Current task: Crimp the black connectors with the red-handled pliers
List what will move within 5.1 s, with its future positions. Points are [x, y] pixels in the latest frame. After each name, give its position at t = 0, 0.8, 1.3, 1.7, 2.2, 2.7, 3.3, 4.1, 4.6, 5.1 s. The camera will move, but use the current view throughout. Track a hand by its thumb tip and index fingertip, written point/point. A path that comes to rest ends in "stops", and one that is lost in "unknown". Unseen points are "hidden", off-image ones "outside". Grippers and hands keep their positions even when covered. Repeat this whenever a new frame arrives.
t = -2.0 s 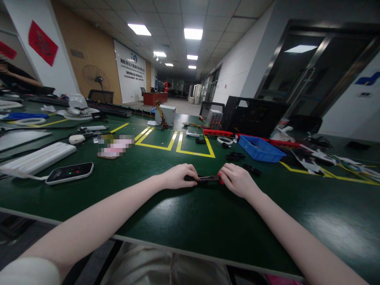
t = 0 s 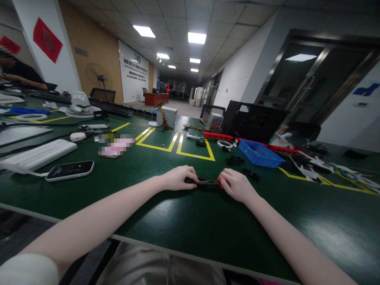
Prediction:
right hand: [220, 176]/[221, 182] [220, 177]/[221, 182] [221, 177]/[221, 183] [222, 176]/[222, 182] [220, 175]/[220, 182] [220, 176]/[221, 183] [221, 175]/[222, 182] [220, 175]/[220, 181] [219, 175]/[219, 181] [215, 185]/[216, 178]

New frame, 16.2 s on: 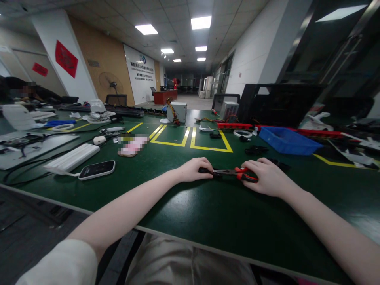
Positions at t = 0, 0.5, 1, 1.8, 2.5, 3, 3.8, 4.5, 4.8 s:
red-handled pliers: [239, 173] [239, 173] [239, 175] [240, 173] [238, 175] [238, 175] [239, 176] [241, 170] [241, 166]
right hand: [242, 178]/[242, 171] [241, 178]/[241, 172] [239, 181]/[241, 174] [239, 180]/[242, 168] [236, 181]/[240, 170] [236, 181]/[240, 171] [238, 181]/[239, 169] [247, 172]/[240, 159] [246, 169]/[240, 157]

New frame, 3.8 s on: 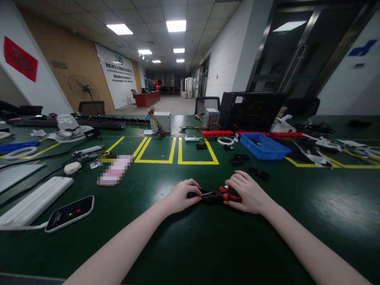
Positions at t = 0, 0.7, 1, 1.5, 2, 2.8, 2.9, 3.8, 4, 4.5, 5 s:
red-handled pliers: [225, 194] [227, 187] [226, 183] [223, 186] [228, 188] [232, 185] [232, 186] [232, 189] stops
black connector: [199, 196] [200, 197] [200, 195] [200, 197] [201, 198] [201, 201] stops
left hand: [201, 198]/[202, 199] [203, 203]/[202, 199] [203, 199]/[202, 199] [201, 198]/[201, 198] [201, 205]/[202, 201] [203, 210]/[206, 207] [204, 211]/[206, 209] [205, 193]/[206, 190] [207, 193]/[207, 186] [210, 195]/[207, 190] [208, 194]/[204, 189]
right hand: [225, 200]/[225, 186] [232, 188]/[224, 176] [231, 186]/[224, 174] [228, 189]/[219, 180] [221, 195]/[227, 183] [226, 189]/[230, 181] [226, 189]/[230, 181] [227, 192]/[227, 184] [226, 191]/[227, 184] [223, 194]/[226, 188] [223, 193]/[226, 186]

